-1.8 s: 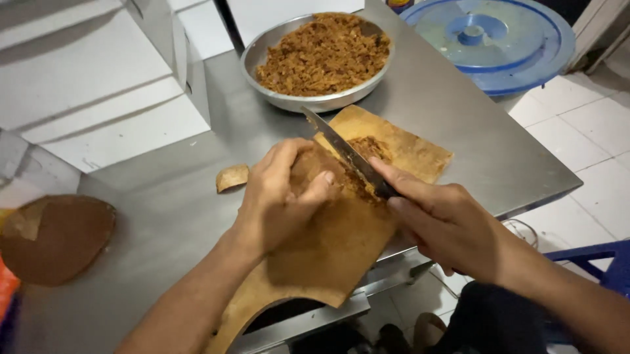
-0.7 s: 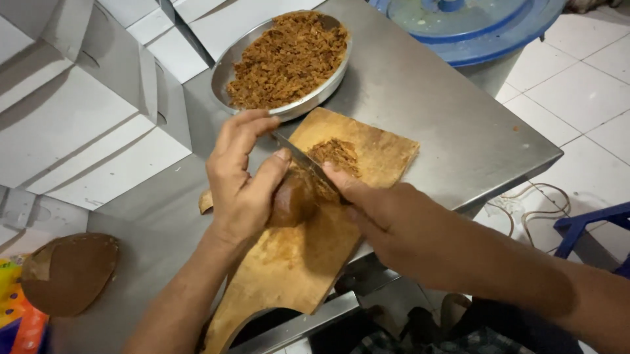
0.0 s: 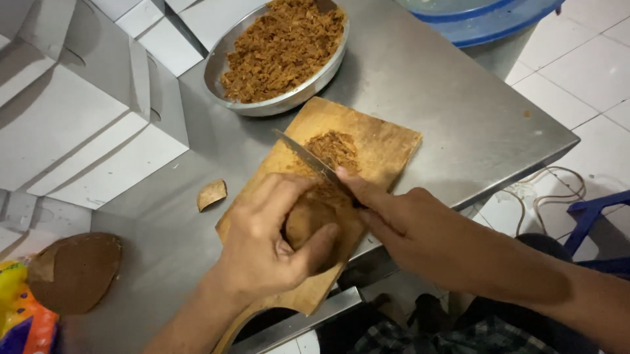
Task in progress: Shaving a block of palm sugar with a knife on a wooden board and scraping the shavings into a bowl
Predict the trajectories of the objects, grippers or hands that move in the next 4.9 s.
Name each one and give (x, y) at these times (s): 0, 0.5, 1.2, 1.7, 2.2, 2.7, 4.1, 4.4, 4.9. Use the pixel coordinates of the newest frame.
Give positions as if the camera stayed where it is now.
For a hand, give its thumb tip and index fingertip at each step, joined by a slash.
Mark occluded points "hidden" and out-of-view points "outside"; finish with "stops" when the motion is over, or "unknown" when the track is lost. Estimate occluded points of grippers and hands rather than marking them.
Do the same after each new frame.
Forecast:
black-handled kitchen knife: (332, 177) (331, 181) (318, 176) (317, 178) (325, 189) (310, 178) (364, 137) stops
rounded block of palm sugar: (309, 225) (307, 226) (297, 199) (283, 184) (298, 183) (290, 199) hidden hidden (369, 186)
wooden cutting board: (320, 197) (320, 197) (320, 197) (320, 197) (320, 197) (320, 197) (320, 197) (320, 197) (305, 194)
left hand: (335, 226)/(320, 184) (334, 259)/(300, 190) (282, 180)/(288, 140) (291, 188)/(288, 144) (286, 181)/(298, 142) (287, 187)/(284, 135) (387, 222)/(333, 126) (393, 261)/(357, 153) (348, 281)/(369, 220)
right hand: (360, 215)/(335, 176) (367, 221)/(333, 177) (352, 225)/(325, 166) (375, 257)/(333, 180) (383, 272)/(343, 188) (378, 277)/(327, 176) (395, 163)/(350, 120) (386, 159)/(346, 116) (383, 163)/(346, 120)

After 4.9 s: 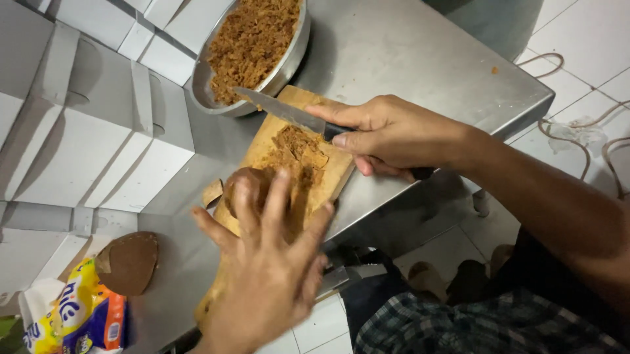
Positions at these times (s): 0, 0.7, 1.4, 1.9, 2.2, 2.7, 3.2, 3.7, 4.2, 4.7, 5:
black-handled kitchen knife: (318, 126) (318, 125) (317, 123) (317, 123) (316, 115) (279, 131) (307, 109) (307, 111) (268, 144) (307, 112) (316, 107)
wooden cutting board: (282, 182) (277, 185) (268, 171) stops
left hand: (323, 259)/(329, 203) (287, 257)/(315, 214) (338, 279)/(331, 204) (333, 247)/(303, 179) (272, 166)/(248, 99) (220, 167)/(225, 151) (322, 270)/(324, 199) (341, 279)/(328, 203) (193, 166)/(194, 185) (314, 266)/(323, 187) (330, 277)/(340, 213)
right hand: (338, 146)/(304, 107) (338, 146)/(308, 105) (339, 146)/(308, 105) (338, 147)/(313, 103) (341, 141)/(316, 94) (307, 158)/(276, 110) (333, 137)/(307, 90) (332, 137)/(307, 93) (304, 175)/(273, 135) (335, 144)/(304, 89) (343, 138)/(318, 90)

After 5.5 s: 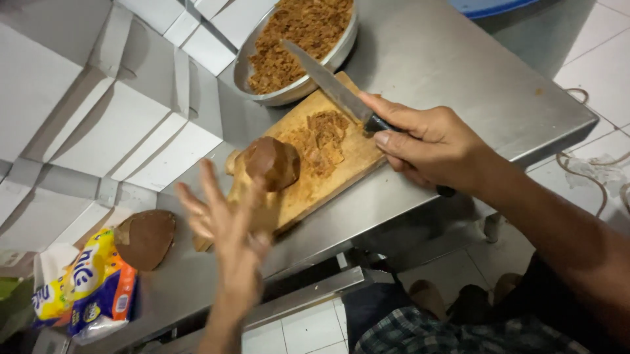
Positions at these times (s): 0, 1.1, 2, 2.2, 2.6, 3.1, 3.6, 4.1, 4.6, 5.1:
black-handled kitchen knife: (359, 111) (355, 119) (353, 105) (355, 105) (347, 99) (311, 138) (320, 147) (308, 145) (316, 153) (308, 155)
rounded block of palm sugar: (271, 163) (271, 163) (302, 178) (289, 170) (289, 160) (290, 156) (294, 160) (294, 167) (294, 166) (287, 169)
wooden cutting board: (298, 162) (304, 175) (318, 180) stops
left hand: (262, 236)/(255, 176) (265, 224)/(239, 189) (322, 191)/(277, 151) (302, 175)/(260, 138) (309, 161)/(281, 135) (269, 111)/(286, 77) (285, 126)/(308, 109) (280, 133)/(266, 102) (280, 139)/(300, 122) (274, 143)/(287, 106)
right hand: (384, 143)/(364, 93) (379, 151)/(358, 101) (376, 129)/(352, 95) (377, 129)/(354, 94) (364, 132)/(341, 92) (339, 180)/(320, 133) (354, 199)/(335, 151) (333, 177)/(320, 139) (340, 193)/(326, 160) (321, 189)/(312, 147)

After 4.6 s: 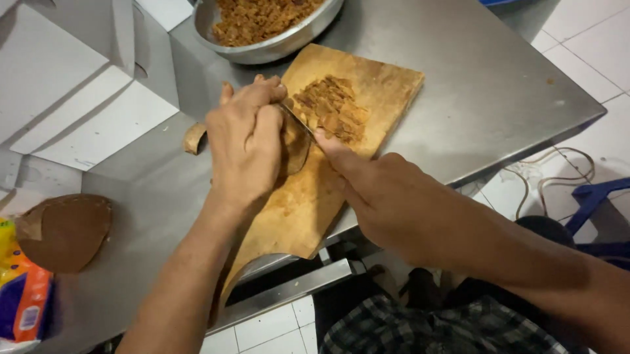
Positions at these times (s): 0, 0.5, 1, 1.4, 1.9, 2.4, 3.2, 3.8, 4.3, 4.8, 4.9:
black-handled kitchen knife: (309, 132) (302, 133) (317, 151) (313, 147) (317, 150) (311, 134) (314, 139) (319, 143) (317, 155) (322, 133) (310, 121)
rounded block of palm sugar: (290, 146) (285, 146) (286, 149) (290, 152) (294, 151) (281, 150) (286, 150) (293, 152) (284, 153) (272, 149) (272, 149)
left hand: (268, 111)/(289, 94) (261, 116)/(277, 71) (269, 111)/(273, 137) (265, 111)/(287, 77) (274, 103)/(255, 121) (252, 88)/(249, 36) (262, 94)/(285, 76) (268, 109)/(295, 85) (256, 117)/(286, 95) (232, 82)/(248, 66) (221, 78)/(227, 44)
right hand: (341, 180)/(318, 141) (323, 175)/(306, 124) (340, 186)/(316, 142) (327, 179)/(313, 123) (338, 181)/(323, 137) (341, 170)/(315, 116) (336, 182)/(314, 129) (353, 195)/(329, 134) (369, 208)/(327, 149) (350, 177)/(330, 118) (340, 169)/(322, 100)

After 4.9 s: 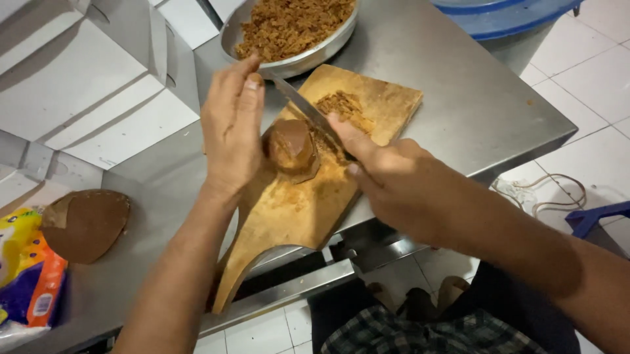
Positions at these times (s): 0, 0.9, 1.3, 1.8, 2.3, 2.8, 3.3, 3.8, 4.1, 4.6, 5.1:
black-handled kitchen knife: (324, 125) (321, 145) (324, 157) (316, 132) (319, 153) (336, 136) (336, 137) (336, 123) (334, 134) (317, 146) (320, 150)
rounded block of palm sugar: (290, 148) (300, 153) (297, 154) (294, 152) (293, 153) (287, 151) (273, 156) (272, 156) (270, 157) stops
left hand: (253, 84)/(256, 58) (281, 122)/(296, 87) (281, 122)/(308, 126) (262, 106)/(266, 60) (277, 122)/(294, 116) (292, 145)/(273, 92) (279, 170)/(281, 125) (286, 176)/(278, 121) (275, 181)/(272, 131) (270, 185)/(269, 138) (273, 187)/(273, 140)
right hand: (350, 167)/(335, 109) (353, 195)/(326, 134) (375, 209)/(333, 156) (344, 171)/(318, 113) (345, 188)/(324, 148) (360, 170)/(336, 140) (361, 165)/(334, 132) (361, 147)/(338, 121) (357, 158)/(335, 128) (338, 170)/(320, 137) (361, 197)/(327, 148)

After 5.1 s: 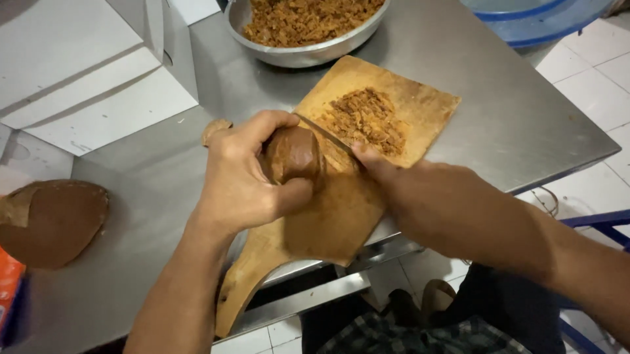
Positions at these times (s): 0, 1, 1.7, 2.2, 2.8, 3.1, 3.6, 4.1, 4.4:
black-handled kitchen knife: (348, 150) (362, 118) (368, 133) (339, 143) (339, 151) (341, 163) (341, 146) (331, 144) (332, 152)
rounded block of palm sugar: (293, 157) (310, 156) (312, 159) (317, 155) (315, 162) (311, 165) stops
left hand: (297, 189)/(300, 135) (333, 171)/(331, 124) (280, 115)/(284, 90) (293, 110)/(316, 72) (297, 120)/(326, 101) (307, 126)/(326, 131) (284, 108)/(283, 74) (300, 122)/(312, 82) (302, 131)/(323, 96)
right hand: (394, 205)/(355, 148) (400, 166)/(367, 112) (392, 172)/(363, 117) (374, 198)/(340, 134) (385, 233)/(352, 149) (381, 227)/(349, 176) (371, 185)/(344, 128) (356, 193)/(331, 132) (358, 205)/(333, 154)

